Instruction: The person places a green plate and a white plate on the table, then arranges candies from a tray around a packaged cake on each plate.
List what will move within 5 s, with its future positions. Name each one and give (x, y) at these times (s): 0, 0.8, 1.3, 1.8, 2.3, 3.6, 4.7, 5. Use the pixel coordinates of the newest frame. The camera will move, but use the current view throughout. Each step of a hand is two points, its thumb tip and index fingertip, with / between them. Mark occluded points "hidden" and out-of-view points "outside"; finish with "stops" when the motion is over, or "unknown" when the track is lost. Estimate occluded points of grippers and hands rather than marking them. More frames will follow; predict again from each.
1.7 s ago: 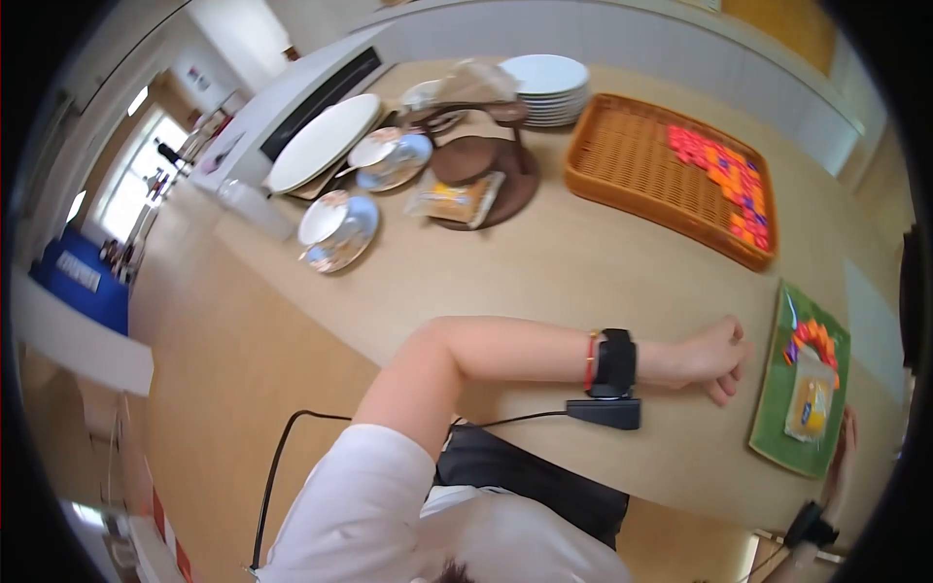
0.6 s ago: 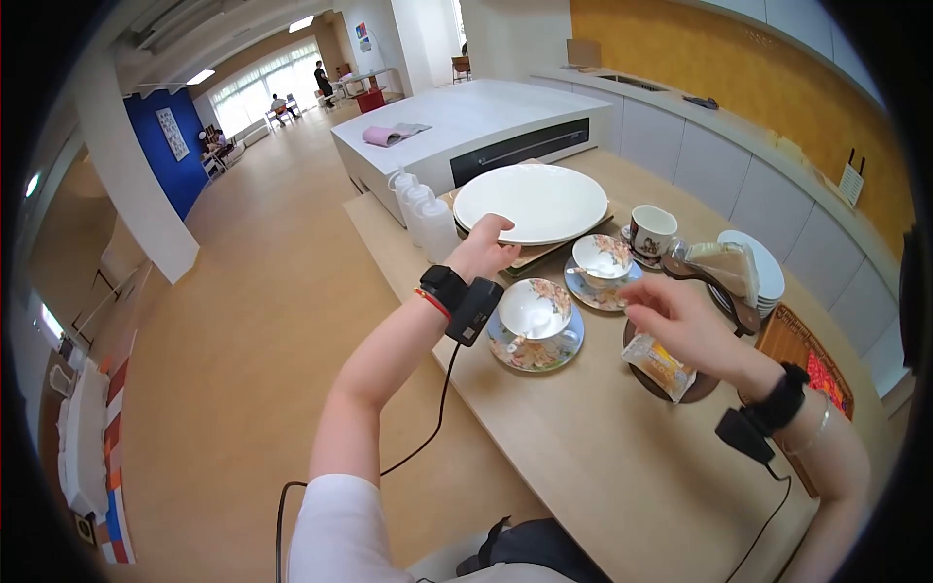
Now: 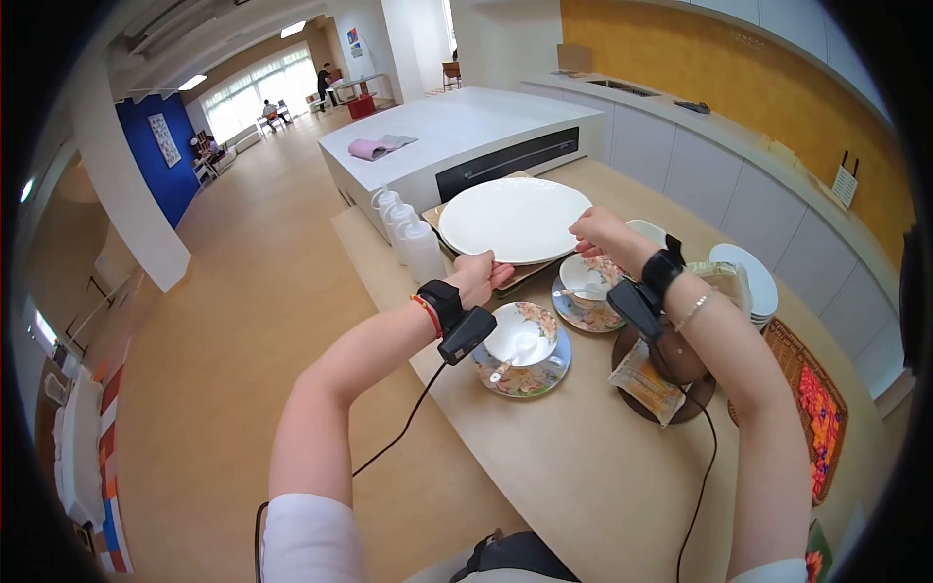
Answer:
large round white plate: (516, 220) (518, 216) (525, 215) (582, 154) (742, 297) (692, 541) (700, 540) (703, 540)
left hand: (491, 251)/(494, 256) (499, 241)/(505, 248) (501, 242)/(503, 239) (516, 172)/(529, 179) (663, 309)/(721, 320) (651, 526)/(653, 508) (647, 523)/(656, 482) (647, 520)/(665, 467)
right hand: (570, 228)/(573, 229) (575, 226)/(571, 224) (582, 217)/(577, 210) (653, 153)/(643, 150) (886, 380)/(874, 355) outside/(749, 580) outside/(765, 578) outside

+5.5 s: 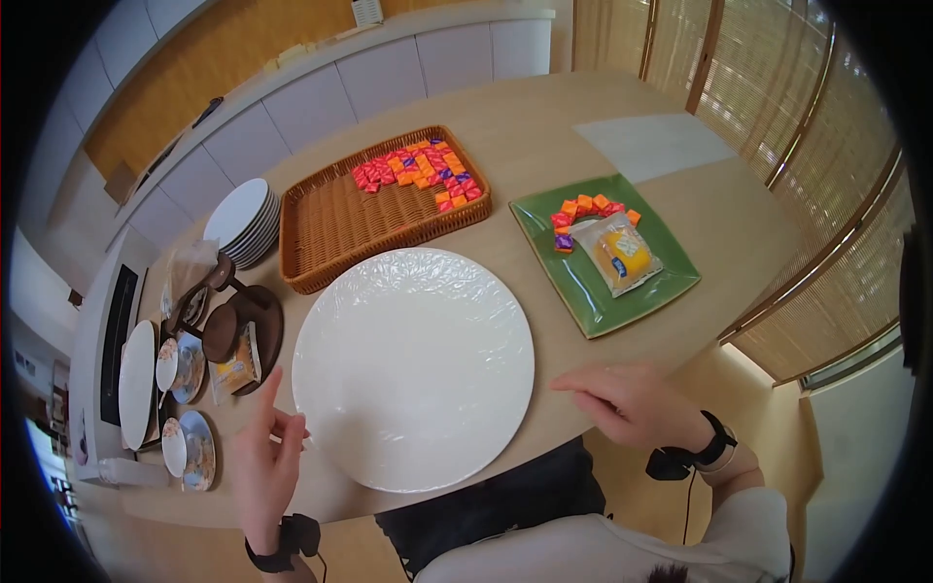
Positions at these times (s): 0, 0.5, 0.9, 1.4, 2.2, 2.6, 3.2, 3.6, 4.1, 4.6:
left hand: (292, 422)/(273, 370) (246, 469)/(227, 451) (309, 226)/(313, 206) (370, 183)/(360, 173) (398, 200)/(371, 166) (401, 198)/(379, 167) (400, 198)/(398, 173) (412, 177)/(401, 153) (400, 163)/(402, 167) (393, 141)/(400, 144)
right hand: (580, 396)/(556, 383) outside outside (438, 148)/(445, 137) (429, 195)/(428, 153) (434, 193)/(428, 156) (424, 197)/(415, 159) (422, 196)/(416, 174) (402, 186)/(402, 178) (391, 163)/(384, 154)

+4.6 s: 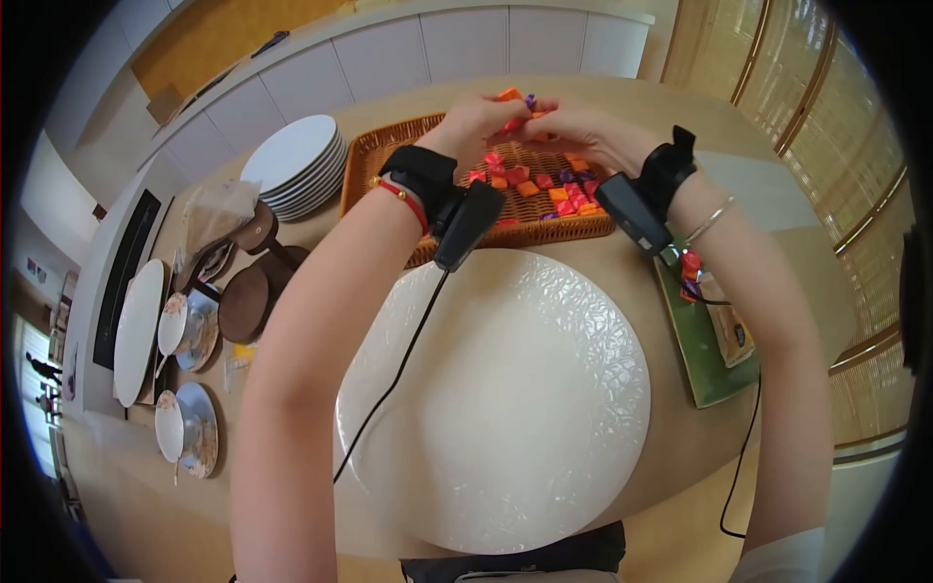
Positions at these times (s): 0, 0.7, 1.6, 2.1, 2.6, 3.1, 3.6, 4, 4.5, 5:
purple wrapped candy: (531, 102) (473, 320) (471, 329) stops
orange wrapped candy: hidden hidden (496, 335) (498, 349) (500, 354) (503, 355) (504, 345) (522, 325) stops
orange wrapped candy: hidden hidden (520, 327) hidden hidden hidden hidden (552, 318) (545, 329) (538, 328)
left hand: (533, 110)/(535, 116) (467, 343)/(464, 330) (412, 380)/(413, 340) (411, 377)/(413, 350) (425, 386)/(445, 360) (418, 384)/(431, 357) stops
right hand: (518, 136)/(507, 122) (456, 376)/(459, 346) (533, 330)/(513, 299) (514, 353)/(501, 340) (516, 356)/(505, 348) (514, 352)/(502, 346) (519, 342)/(505, 337) (569, 305)/(555, 300) (564, 321)/(556, 310) (547, 316)/(534, 304)

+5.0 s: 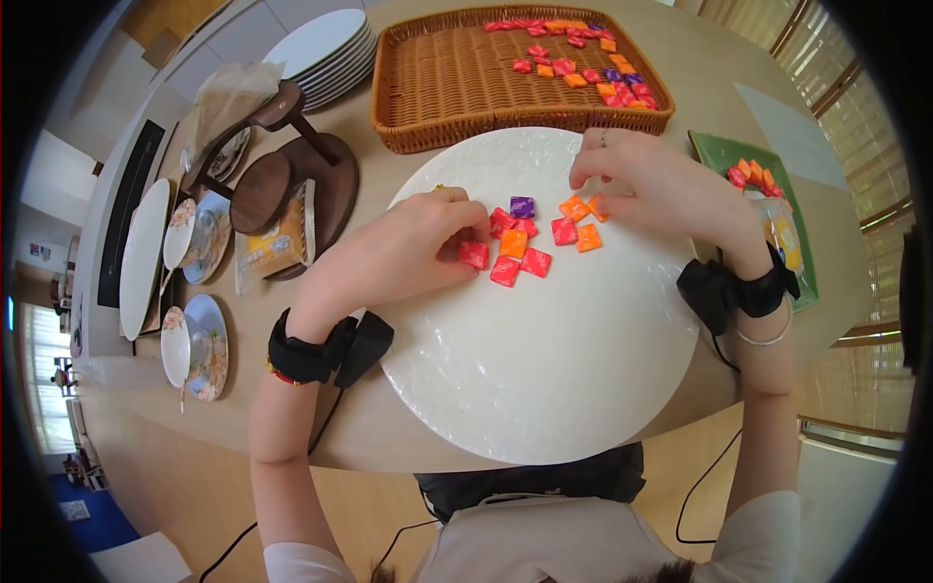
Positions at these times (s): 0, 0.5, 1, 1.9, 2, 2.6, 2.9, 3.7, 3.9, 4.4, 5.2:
orange wrapped candy: (574, 208) (565, 210) (608, 170) (638, 225) (636, 210) hidden hidden hidden hidden hidden hidden
orange wrapped candy: (598, 207) (599, 211) (601, 215) (601, 215) (601, 215) (601, 217) (601, 219) (597, 222) stops
orange wrapped candy: (588, 238) (588, 238) (588, 238) (588, 238) (588, 238) (588, 238) (588, 238) (586, 241) (585, 231) (568, 211) (568, 210)
right hand: (604, 198)/(591, 185) (583, 210)/(575, 196) (613, 184)/(597, 168) (643, 233)/(645, 217) (641, 223)/(635, 208) (621, 223)/(601, 207) (617, 227)/(598, 208) (598, 247)/(587, 231) (594, 234)/(586, 222) (576, 220)/(560, 209) (560, 265)/(553, 251)

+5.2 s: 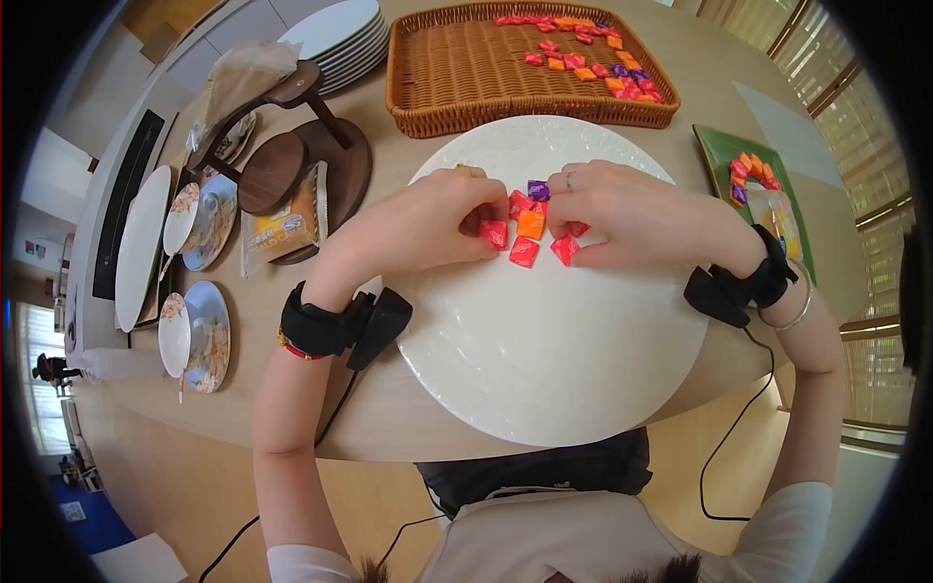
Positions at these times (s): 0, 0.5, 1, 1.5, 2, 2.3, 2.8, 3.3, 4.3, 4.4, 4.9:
orange wrapped candy: (531, 224) (531, 224) (531, 224) (531, 224) (531, 224) (531, 224) (532, 227) (537, 237) (529, 250) (525, 241) (518, 231)
red wrapped candy: (564, 249) (576, 220) (570, 203) stops
right hand: (579, 246)/(572, 233) (597, 216)/(584, 202) (593, 208)/(580, 194) (607, 200)/(594, 179) (614, 194)/(605, 175) (604, 187)/(595, 171) (552, 231)/(536, 222) (554, 237)/(539, 225) (553, 249)/(544, 236) (547, 244)/(536, 230) (541, 229)/(532, 219)

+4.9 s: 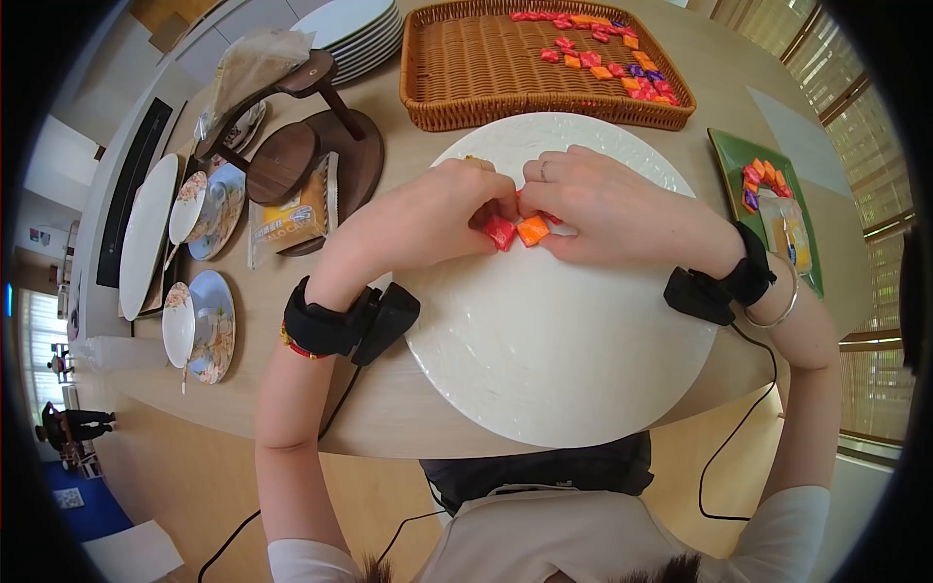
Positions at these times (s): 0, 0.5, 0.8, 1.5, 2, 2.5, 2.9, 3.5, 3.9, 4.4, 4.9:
purple wrapped candy: (553, 188) (553, 188) (553, 188) (553, 188) (579, 183) (578, 196) (575, 201) (575, 194) (559, 196) (570, 192) (572, 189)
red wrapped candy: hidden (551, 213) (551, 213) (562, 239) stops
right hand: (555, 228)/(546, 217) (551, 224)/(548, 213) (549, 220)/(548, 212) (556, 181)/(538, 167) (572, 192)/(562, 182) (569, 208)/(565, 192) (566, 213)/(560, 194) (595, 204)/(578, 186) (586, 199)/(558, 188) (564, 212)/(554, 199) (560, 197)/(550, 196)

